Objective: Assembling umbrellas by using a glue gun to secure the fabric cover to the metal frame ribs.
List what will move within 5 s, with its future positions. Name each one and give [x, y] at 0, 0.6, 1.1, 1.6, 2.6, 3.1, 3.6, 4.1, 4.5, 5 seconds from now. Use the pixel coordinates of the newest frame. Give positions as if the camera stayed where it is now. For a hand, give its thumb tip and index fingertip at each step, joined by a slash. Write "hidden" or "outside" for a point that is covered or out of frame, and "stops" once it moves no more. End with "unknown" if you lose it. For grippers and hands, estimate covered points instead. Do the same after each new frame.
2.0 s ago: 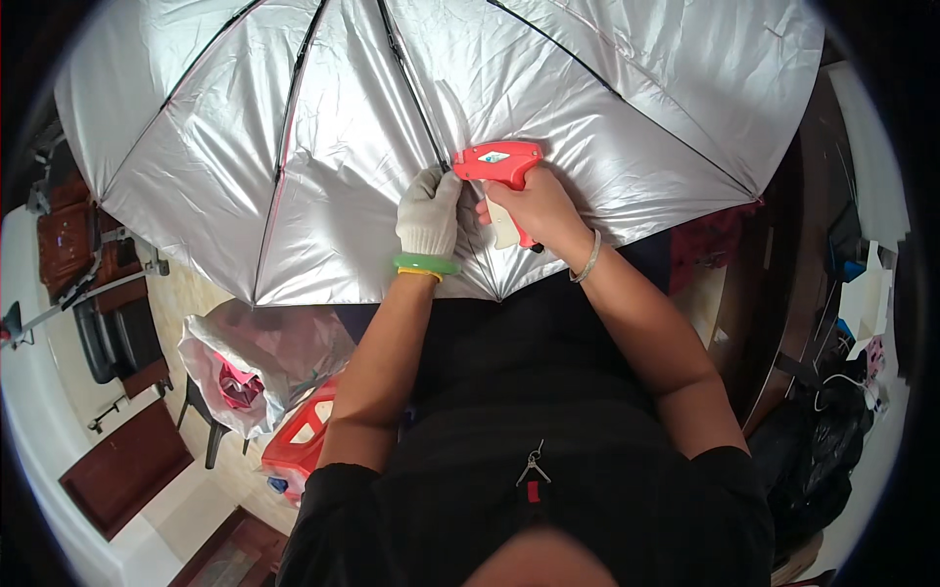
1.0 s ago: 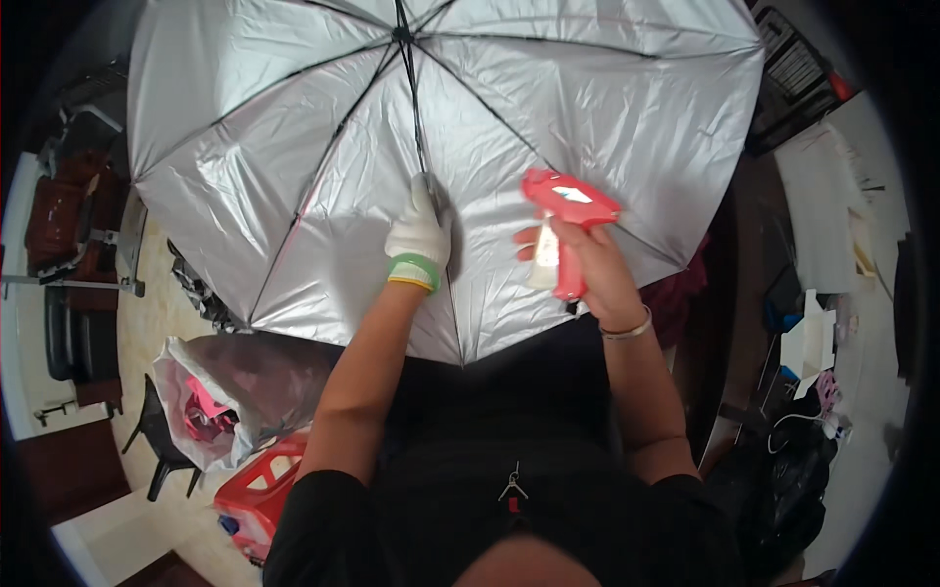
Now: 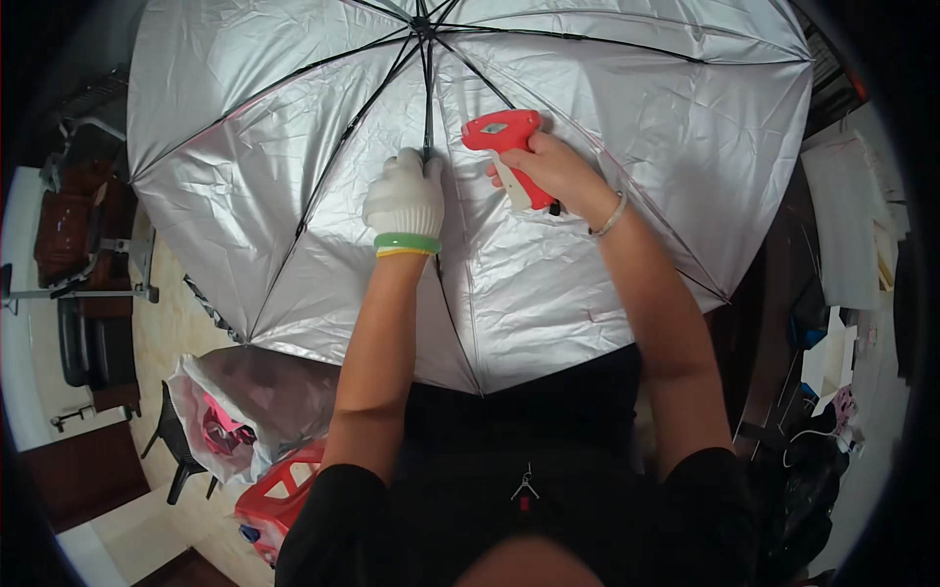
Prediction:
pink umbrella with silver lining: [455, 161] [464, 153] [461, 155] [459, 157] [445, 177] [440, 200] [445, 214] [448, 215] [449, 181] [453, 99]
red glue gun: [505, 138] [490, 144] [493, 141] [488, 140] [531, 217] [509, 258] [502, 266] [501, 266] [496, 263] [676, 195]
left hand: [436, 161]/[413, 170] [439, 153]/[441, 156] [436, 149]/[442, 152] [441, 150]/[446, 153] [469, 239]/[444, 237] [465, 257]/[459, 257] [459, 262]/[462, 268] [462, 264]/[465, 275] [462, 264]/[467, 271] [421, 206]/[413, 172]
right hand: [504, 155]/[493, 146] [486, 160]/[483, 143] [481, 159]/[471, 155] [474, 158]/[467, 158] [521, 237]/[510, 215] [494, 276]/[491, 267] [489, 291]/[491, 285] [484, 281]/[480, 275] [476, 278]/[478, 291] [661, 208]/[640, 177]

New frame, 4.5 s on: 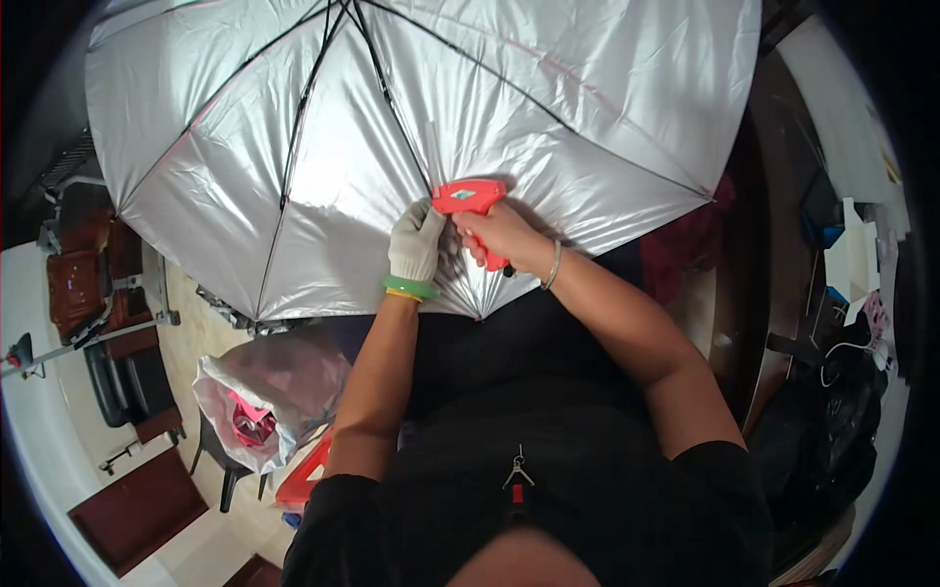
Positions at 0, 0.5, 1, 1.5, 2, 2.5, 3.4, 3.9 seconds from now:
pink umbrella with silver lining: [411, 132] [394, 57] [398, 80] [422, 103] [420, 94] [418, 100] [416, 110] [416, 115]
red glue gun: [472, 200] [621, 82] [552, 153] [453, 73] [449, 92] [452, 88] [448, 87] [524, 129]
left hand: [440, 208]/[449, 214] [389, 161]/[374, 131] [383, 134]/[354, 121] [390, 111]/[384, 122] [406, 106]/[417, 110] [405, 107]/[416, 113] [407, 104]/[416, 111] [400, 128]/[380, 124]
right hand: [454, 218]/[459, 231] [605, 96]/[581, 75] [546, 168]/[531, 158] [451, 88]/[440, 84] [442, 108]/[439, 95] [444, 102]/[442, 88] [434, 106]/[433, 109] [513, 145]/[501, 141]

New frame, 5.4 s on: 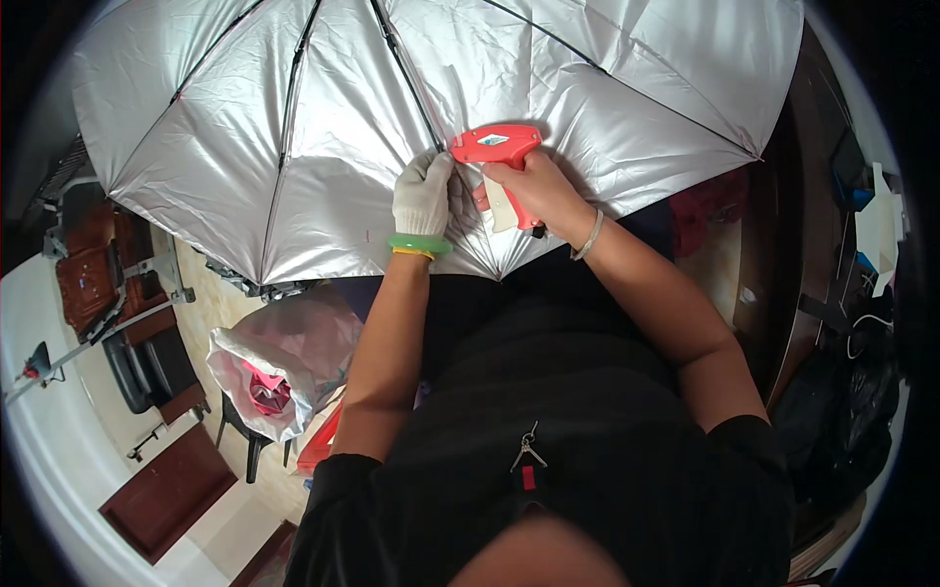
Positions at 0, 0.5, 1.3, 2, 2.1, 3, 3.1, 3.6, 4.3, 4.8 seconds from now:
pink umbrella with silver lining: [426, 110] [424, 109] [431, 103] [401, 56] [396, 58] stops
red glue gun: [499, 148] [498, 149] [542, 110] [563, 92] [557, 92] [436, 33] stops
left hand: [445, 156]/[456, 165] [447, 157]/[457, 166] [409, 130]/[378, 125] [297, 108]/[287, 78] [335, 89]/[312, 68] [387, 60]/[400, 64] [385, 62]/[396, 67] [382, 63]/[395, 67] [381, 64]/[391, 71] [394, 59]/[405, 66]
right hand: [485, 170]/[477, 166] [484, 169]/[476, 167] [527, 126]/[511, 130] [545, 105]/[533, 98] [541, 103]/[528, 96] [432, 51]/[427, 40] [431, 57]/[430, 41] [429, 56]/[423, 56] [424, 52]/[419, 54] [426, 61]/[426, 62]

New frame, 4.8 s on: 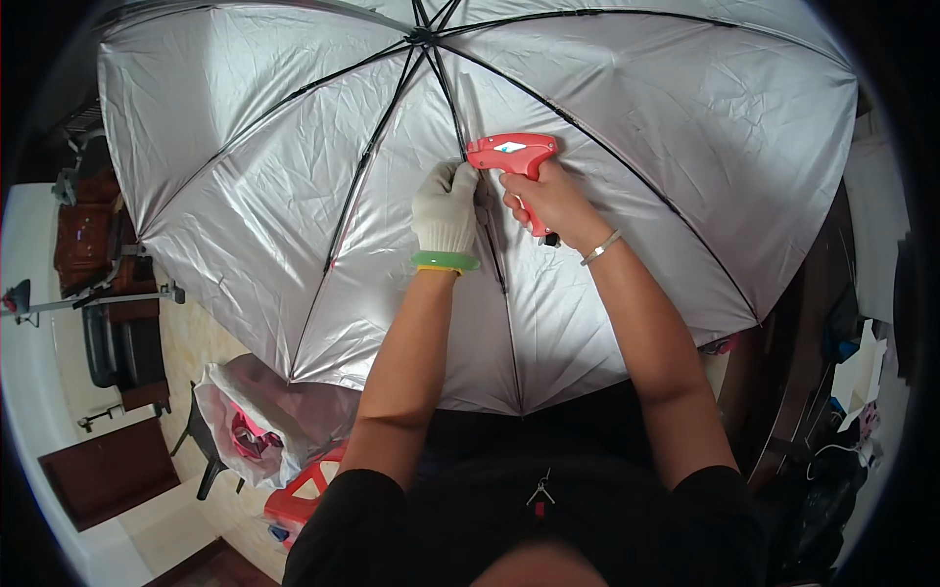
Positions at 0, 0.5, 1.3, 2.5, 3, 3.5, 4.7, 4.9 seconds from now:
pink umbrella with silver lining: [470, 173] [460, 157] [456, 195] [477, 238] [475, 240] [473, 240] [508, 147] [509, 116]
red glue gun: [515, 156] [590, 230] [576, 226] [534, 292] [535, 292] [536, 292] [742, 269] [817, 290]
left hand: [471, 168]/[477, 175] [484, 219]/[455, 216] [496, 268]/[482, 259] [491, 298]/[497, 307] [492, 297]/[500, 309] [494, 299]/[503, 305] [451, 306]/[426, 270] [421, 269]/[413, 228]
right hand: [502, 183]/[498, 179] [591, 257]/[570, 242] [565, 254]/[552, 240] [525, 319]/[520, 305] [525, 321]/[518, 304] [524, 320]/[518, 305] [728, 296]/[723, 266] [805, 308]/[822, 303]

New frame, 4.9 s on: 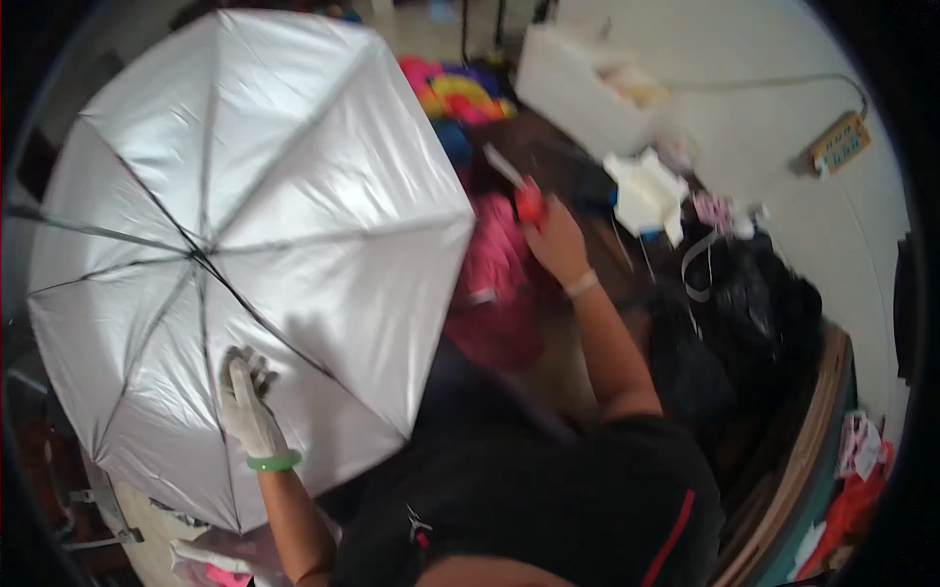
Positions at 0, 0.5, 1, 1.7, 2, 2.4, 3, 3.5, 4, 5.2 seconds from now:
pink umbrella with silver lining: [242, 264] [226, 257] [86, 280] hidden hidden hidden hidden hidden [295, 249] [198, 234]
red glue gun: [530, 201] [581, 246] stops
left hand: [235, 365]/[229, 351] [131, 230]/[176, 203] [81, 177]/[84, 165] unknown
right hand: [527, 221]/[540, 204] [600, 182]/[607, 158] [749, 560]/[766, 554] [306, 398]/[299, 376] [302, 425]/[303, 406] [307, 469]/[299, 458] [316, 468]/[321, 472] [298, 468]/[308, 468] [340, 280]/[301, 285] [218, 238]/[215, 215]

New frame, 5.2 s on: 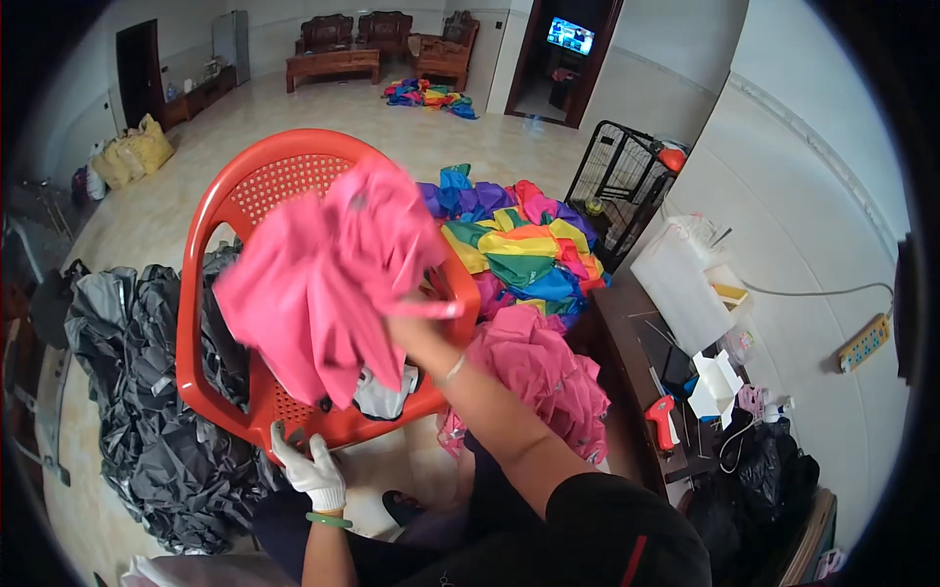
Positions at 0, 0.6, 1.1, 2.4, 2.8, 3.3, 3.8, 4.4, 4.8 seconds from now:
pink umbrella with silver lining: [331, 279] [324, 384] [277, 450] outside outside stops
pink umbrella with silver lining: [526, 360] [526, 360] [526, 360] [526, 360] [526, 360] [526, 360] [526, 360] [517, 361] [626, 285]
left hand: [313, 440]/[275, 426] [377, 455]/[343, 423] [313, 516]/[292, 491] [185, 586]/outside outside outside [347, 554]/[309, 536] [352, 543]/[323, 519] [531, 480]/[520, 446]
right hand: [361, 300]/[362, 272] [362, 428]/[350, 402] [353, 485]/[350, 476] [340, 558]/[325, 560] [350, 552]/[336, 549] [446, 560]/[444, 558] [445, 476]/[442, 469] [536, 325]/[528, 324] [654, 209]/[650, 215]

